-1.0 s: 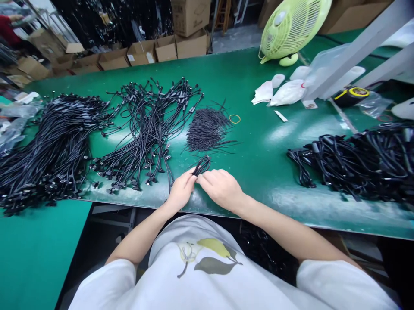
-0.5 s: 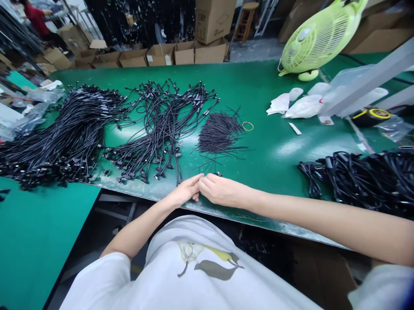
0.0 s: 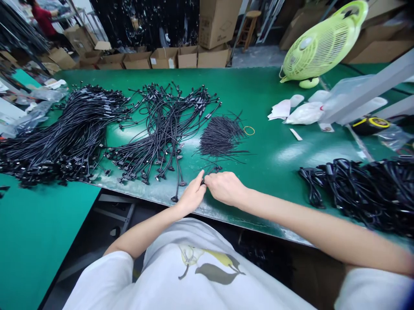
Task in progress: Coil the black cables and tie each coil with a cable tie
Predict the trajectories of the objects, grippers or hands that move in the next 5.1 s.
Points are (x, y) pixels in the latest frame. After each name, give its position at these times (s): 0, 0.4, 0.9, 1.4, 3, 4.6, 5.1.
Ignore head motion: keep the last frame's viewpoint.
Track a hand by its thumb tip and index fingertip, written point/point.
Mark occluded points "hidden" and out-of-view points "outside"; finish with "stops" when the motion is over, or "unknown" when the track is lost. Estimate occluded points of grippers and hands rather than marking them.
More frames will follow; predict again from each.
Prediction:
black cable: (204, 179) (208, 175) (204, 184) (203, 185) (220, 177) hidden hidden
black cable: hidden hidden hidden hidden hidden (162, 148) (129, 122)
black twist tie: (208, 177) (209, 177) (205, 185) (204, 184) (219, 178) hidden hidden
left hand: (204, 184)/(206, 171) (198, 188)/(211, 190) (205, 197)/(212, 203) (205, 185)/(207, 180) (221, 184)/(218, 176) (164, 161)/(168, 144) (95, 188)/(106, 180)
right hand: (208, 183)/(209, 186) (209, 176)/(211, 186) (205, 183)/(210, 193) (206, 183)/(209, 193) (230, 181)/(221, 168) (268, 150)/(260, 134) (143, 61)/(144, 66)

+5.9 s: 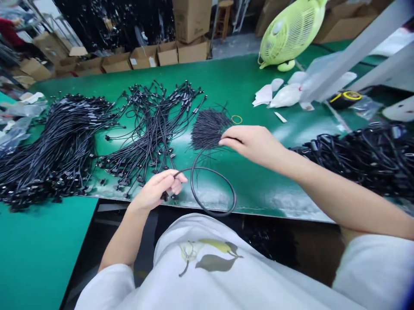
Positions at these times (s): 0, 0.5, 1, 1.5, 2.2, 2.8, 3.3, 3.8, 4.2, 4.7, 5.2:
black cable: (223, 214) (191, 163) (188, 161) (190, 185) (174, 146) (189, 166) (191, 171) (205, 183) (206, 187) (184, 174) (185, 164)
left hand: (177, 175)/(186, 180) (177, 161)/(179, 168) (168, 171)/(175, 178) (184, 166)/(189, 169) (134, 162)/(140, 155) (185, 167)/(192, 174) (194, 176)/(197, 180) (204, 179)/(209, 193) (211, 188)/(213, 195) (180, 163)/(182, 167) (189, 167)/(190, 174)
right hand: (219, 143)/(219, 147) (203, 164)/(211, 166) (210, 153)/(208, 149) (208, 197)/(214, 203) (239, 142)/(233, 147) (198, 155)/(197, 164) (201, 157)/(194, 160) (206, 151)/(198, 163) (208, 151)/(198, 165) (185, 183)/(180, 182) (199, 166)/(199, 157)

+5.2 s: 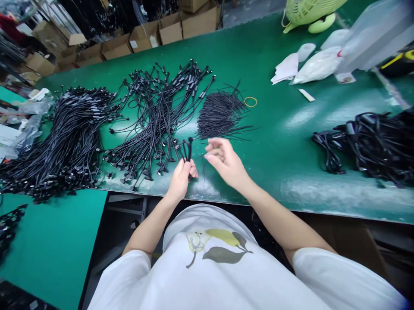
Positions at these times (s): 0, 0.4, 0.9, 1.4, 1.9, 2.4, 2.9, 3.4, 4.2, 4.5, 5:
black cable: (188, 157) (214, 175) (212, 180) (213, 174) (212, 168) (201, 152) (192, 160) (217, 160) (200, 161) (198, 163) (189, 188)
black twist tie: hidden hidden hidden hidden hidden (225, 134) (236, 137) (204, 162) hidden hidden (193, 178)
left hand: (193, 160)/(194, 166) (214, 173)/(217, 181) (211, 180)/(210, 186) (208, 174)/(208, 175) (207, 167)/(208, 172) (201, 156)/(204, 163) (194, 163)/(199, 166) (202, 170)/(209, 160) (203, 163)/(204, 151) (194, 158)/(205, 161) (198, 156)/(206, 165)
right hand: (203, 158)/(203, 148) (212, 144)/(212, 150) (212, 185)/(215, 183) (215, 176)/(217, 177) (216, 166)/(216, 167) (230, 134)/(231, 133) (238, 141)/(238, 142) (207, 178)/(203, 178) (205, 160)/(205, 161) (201, 161)/(204, 169) (198, 187)/(201, 188)

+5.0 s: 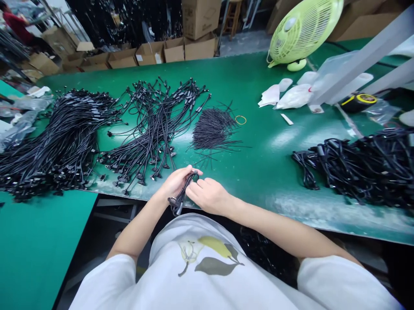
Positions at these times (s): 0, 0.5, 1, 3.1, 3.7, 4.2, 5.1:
black cable: (182, 193) (200, 171) (201, 176) hidden hidden hidden hidden
black cable: hidden hidden hidden (129, 129) (142, 129) (144, 133) (183, 165)
black twist tie: (187, 184) (199, 175) (199, 181) hidden hidden hidden hidden
left hand: (193, 163)/(200, 172) (195, 175)/(209, 193) (203, 182)/(206, 176) (131, 131)/(130, 129) (132, 139)/(141, 134) (100, 149)/(109, 149) (165, 154)/(173, 155)
right hand: (191, 192)/(193, 194) (200, 173)/(205, 183) (201, 181)/(201, 190) (257, 131)/(253, 135) (143, 120)/(138, 116) (211, 117)/(201, 114) (204, 177)/(207, 180)

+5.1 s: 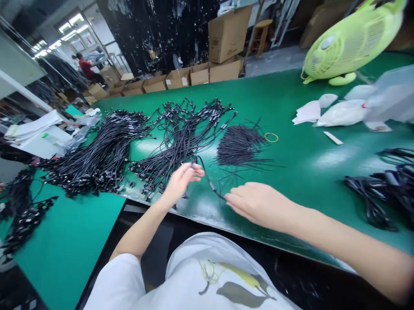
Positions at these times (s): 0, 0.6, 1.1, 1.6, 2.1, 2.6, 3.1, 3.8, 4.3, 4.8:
black cable: (208, 181) (207, 179) (219, 193) (228, 209) (209, 188) (208, 182) (227, 224) (233, 222) (231, 214) (210, 185)
left hand: (192, 168)/(198, 170) (202, 175)/(205, 191) (227, 207)/(226, 196) (230, 202)/(234, 215) (215, 185)/(216, 191) (214, 183)/(214, 191) (230, 218)/(226, 227) (240, 216)/(233, 226) (233, 215)/(229, 223) (212, 186)/(213, 193)
right hand: (231, 196)/(234, 199) (222, 168)/(222, 181) (228, 175)/(220, 182) (236, 172)/(224, 183) (218, 194)/(220, 183) (223, 196)/(216, 192) (231, 217)/(234, 221) (240, 217)/(239, 217) (235, 215)/(239, 218) (234, 172)/(232, 174)

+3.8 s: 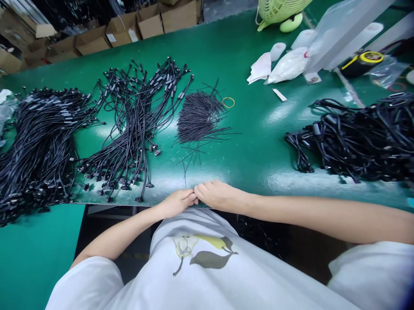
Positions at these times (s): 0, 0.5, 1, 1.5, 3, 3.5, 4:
black cable: (196, 201) (193, 193) (167, 172) (180, 167) (172, 195) (179, 178) (184, 179)
black twist tie: hidden hidden (191, 146) (174, 172) (173, 189) (182, 180) (182, 184)
left hand: (200, 195)/(196, 203) (195, 195)/(192, 203) (169, 174)/(173, 180) (177, 175)/(182, 175) (171, 180)/(181, 182) (172, 177)/(189, 188) (183, 188)/(186, 172)
right hand: (201, 194)/(202, 194) (196, 194)/(201, 194) (194, 149)/(194, 151) (184, 180)/(180, 179) (176, 190)/(179, 195) (182, 184)/(186, 188) (186, 184)/(188, 191)

